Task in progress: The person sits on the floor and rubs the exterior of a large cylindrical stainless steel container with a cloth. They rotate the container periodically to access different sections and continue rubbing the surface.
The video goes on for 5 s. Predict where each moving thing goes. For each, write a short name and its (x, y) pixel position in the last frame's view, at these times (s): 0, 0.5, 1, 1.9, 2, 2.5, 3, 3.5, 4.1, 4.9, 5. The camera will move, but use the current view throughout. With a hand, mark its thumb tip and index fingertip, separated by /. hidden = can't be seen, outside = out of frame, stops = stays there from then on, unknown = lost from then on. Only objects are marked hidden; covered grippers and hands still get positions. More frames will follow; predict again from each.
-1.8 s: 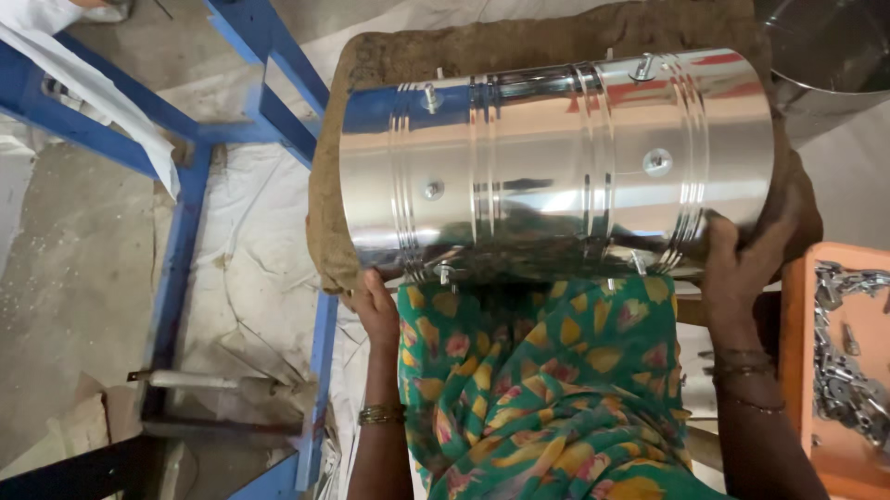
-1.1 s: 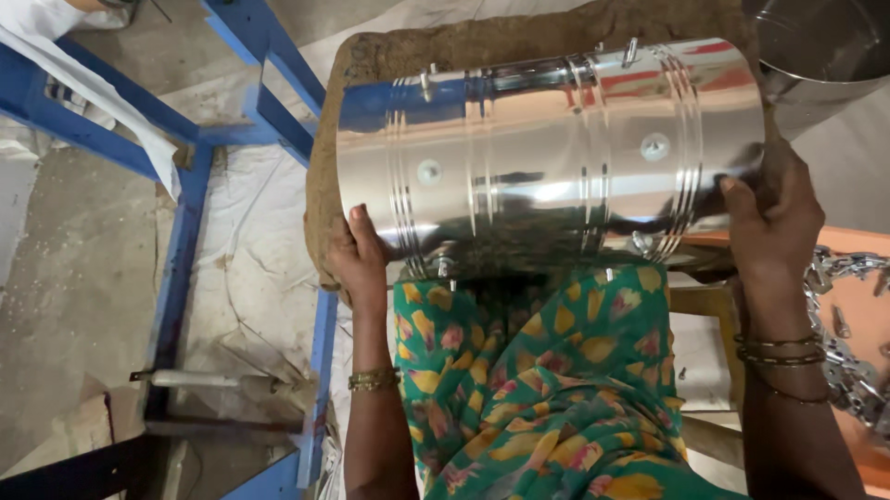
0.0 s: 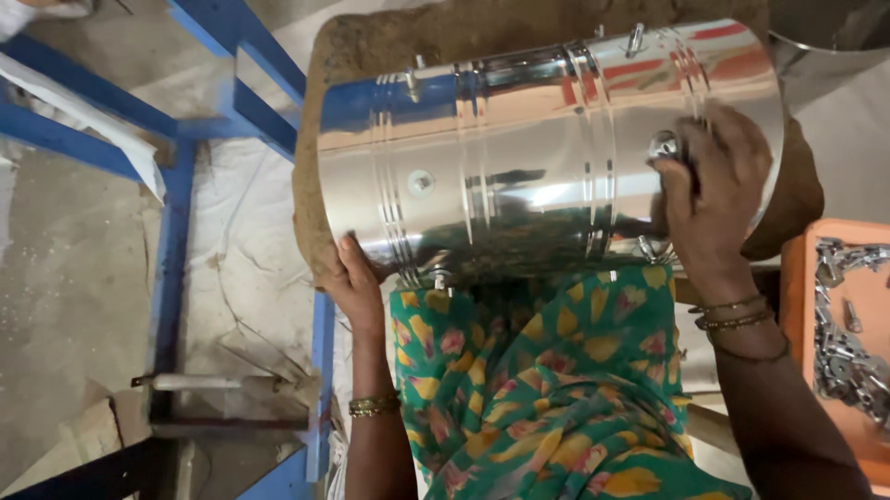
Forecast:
large ribbed stainless steel container: (548, 153) (552, 176) (546, 161) (548, 148) (546, 150) (546, 162) (550, 176) (545, 152) (547, 156) (535, 180) (536, 185)
left hand: (346, 245)/(354, 243) (368, 292)/(381, 297) (341, 232)/(362, 244) (333, 243)/(352, 249) (336, 249)/(353, 257) (371, 297)/(387, 285) (343, 274)/(351, 273) (336, 244)/(353, 248) (333, 253)/(352, 273) (340, 284)/(359, 291) (335, 278)/(356, 290)
right hand: (668, 158)/(691, 136) (752, 244)/(717, 262) (749, 177)/(795, 125) (661, 157)/(660, 143) (656, 159)/(662, 141) (751, 224)/(714, 216) (768, 217)/(797, 171) (653, 158)/(648, 142) (659, 171)/(663, 164) (762, 235)/(735, 241) (755, 223)/(764, 203)

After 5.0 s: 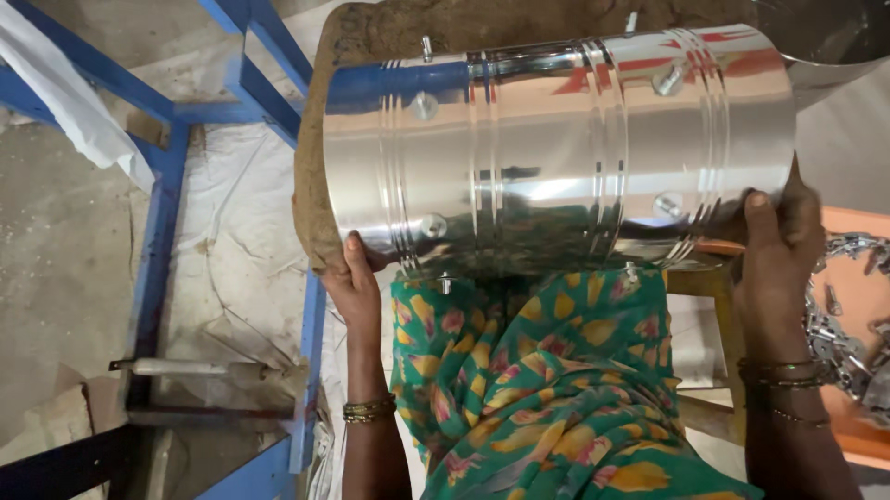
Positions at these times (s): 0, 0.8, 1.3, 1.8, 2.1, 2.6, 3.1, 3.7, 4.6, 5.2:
large ribbed stainless steel container: (553, 156) (556, 118) (557, 116) (553, 122) (557, 134) (562, 103) (562, 98) (567, 120) (551, 103) (539, 106)
left hand: (352, 240)/(370, 254) (337, 184)/(354, 206) (339, 184)/(358, 207) (366, 239)/(380, 243) (351, 235)/(369, 243) (346, 154)/(353, 155) (335, 162)/(353, 194) (367, 220)/(381, 218) (331, 151)/(337, 151) (325, 160)/(339, 167)
right hand: (755, 198)/(763, 181) (665, 155)/(653, 126) (666, 122)/(659, 125) (717, 187)/(733, 173) (752, 180)/(735, 184) (679, 119)/(680, 90) (661, 123)/(670, 107) (696, 171)/(768, 131) (664, 107)/(679, 74) (641, 113)/(651, 99)

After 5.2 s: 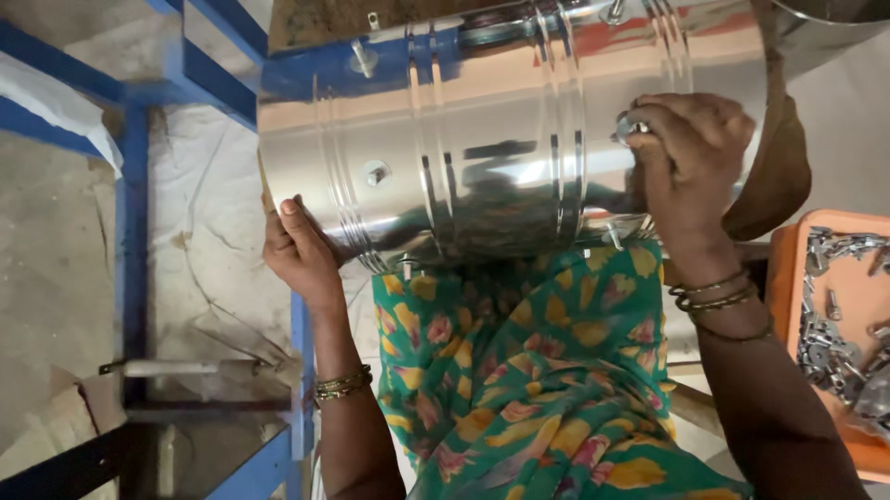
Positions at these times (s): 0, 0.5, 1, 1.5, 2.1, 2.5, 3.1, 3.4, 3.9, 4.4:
large ribbed stainless steel container: (512, 128) (515, 135) (515, 124) (519, 127) (524, 136) (513, 130) (499, 142) (503, 139) (502, 192) (452, 163)
left hand: (285, 202)/(303, 203) (337, 272)/(351, 267) (294, 193)/(305, 186) (294, 201)/(318, 201) (307, 203)/(314, 196) (307, 220)/(335, 228) (381, 314)/(397, 330) (299, 279)/(265, 257) (302, 243)/(290, 223) (282, 313)/(269, 292)
right hand: (626, 133)/(637, 114) (719, 193)/(690, 222) (711, 132)/(758, 75) (643, 131)/(643, 123) (630, 167)/(670, 115) (662, 160)/(711, 101) (667, 77)/(692, 16) (677, 75)/(701, 12) (634, 254)/(642, 222) (549, 228)/(591, 157)

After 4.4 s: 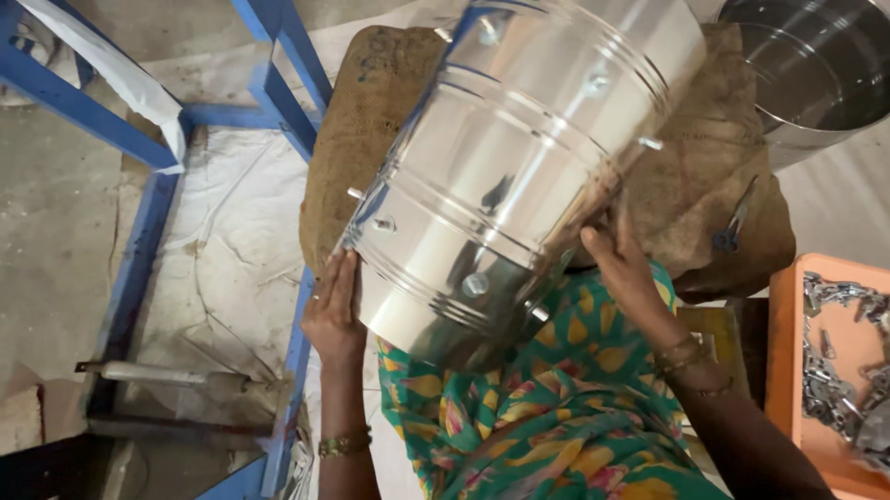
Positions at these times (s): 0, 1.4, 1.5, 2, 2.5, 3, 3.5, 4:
large ribbed stainless steel container: (521, 169) (581, 154) (577, 153) (601, 160) (607, 156) (557, 190) (570, 185) (565, 165)
left hand: (353, 275)/(350, 253) (671, 291)/(720, 247) (707, 311)/(735, 257) (497, 84)/(465, 47) (437, 65)/(411, 74) (354, 213)/(350, 218) (396, 214)/(343, 189) (462, 145)/(440, 113)
right hand: (589, 233)/(621, 188) (748, 242)/(780, 197) (755, 237)/(801, 184) (679, 283)/(766, 226) (695, 266)/(764, 208) (717, 249)/(754, 192) (746, 184)/(777, 154) (698, 191)/(717, 154)

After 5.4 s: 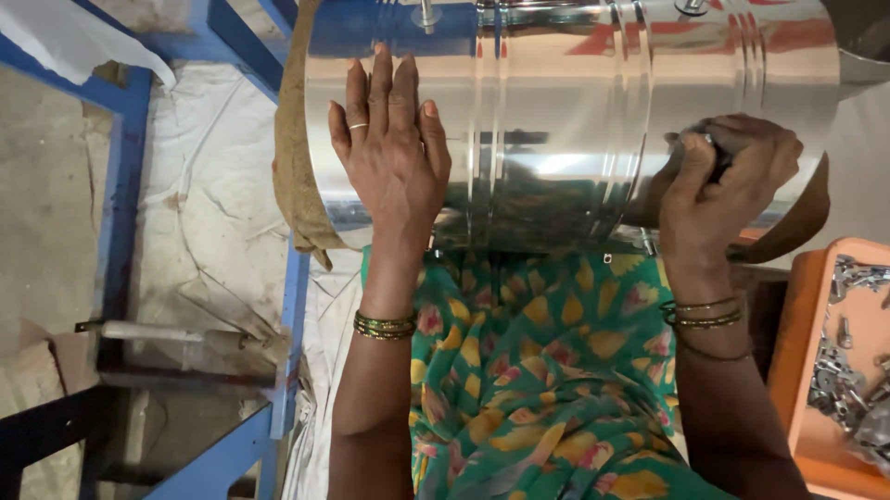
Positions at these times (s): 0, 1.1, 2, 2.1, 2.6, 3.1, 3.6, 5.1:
large ribbed stainless steel container: (567, 122) (570, 119) (565, 126) (569, 125) (578, 145) (581, 122) (586, 125) (570, 139)
left hand: (425, 104)/(406, 59) (424, 91)/(407, 44) (370, 212)/(300, 193) (362, 213)/(312, 202) (352, 131)/(294, 116) (484, 43)/outside (485, 46)/(454, 6) (393, 162)/(326, 134)
right hand: (694, 139)/(704, 147) (651, 229)/(674, 228) (727, 229)/(718, 219) (731, 238)/(720, 228) (826, 165)/(802, 165) (746, 150)/(774, 111) (701, 143)/(720, 138) (750, 222)/(825, 188)

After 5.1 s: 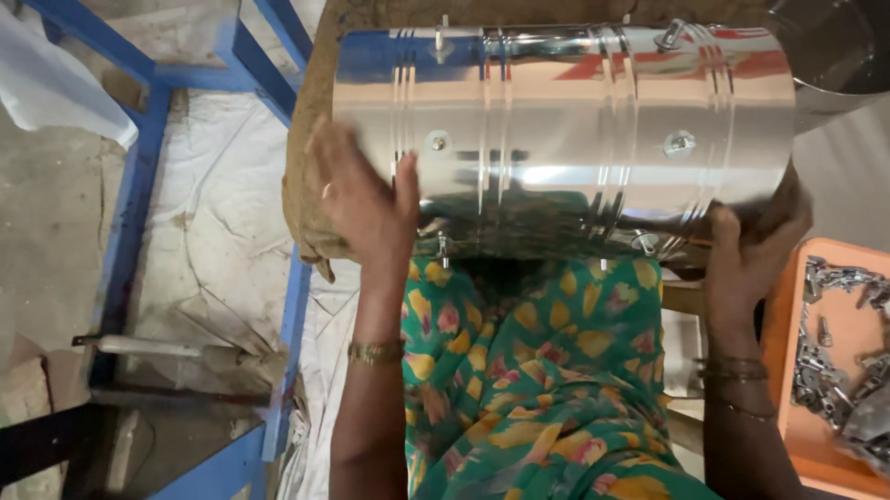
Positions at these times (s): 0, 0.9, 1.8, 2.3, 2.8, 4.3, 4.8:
large ribbed stainless steel container: (562, 144) (578, 143) (575, 120) (580, 126) (576, 124) (591, 134) (584, 121)
left hand: (405, 165)/(347, 138) (436, 141)/(351, 92) (453, 106)/(436, 70) (453, 109)/(438, 74) (453, 105)/(436, 71) (491, 112)/(438, 54) (461, 84)/(451, 49)
right hand: (721, 218)/(784, 187) (781, 154)/(787, 135) (678, 140)/(696, 141) (692, 147)/(699, 140) (686, 129)/(696, 128) (769, 146)/(842, 98) (685, 137)/(691, 125)

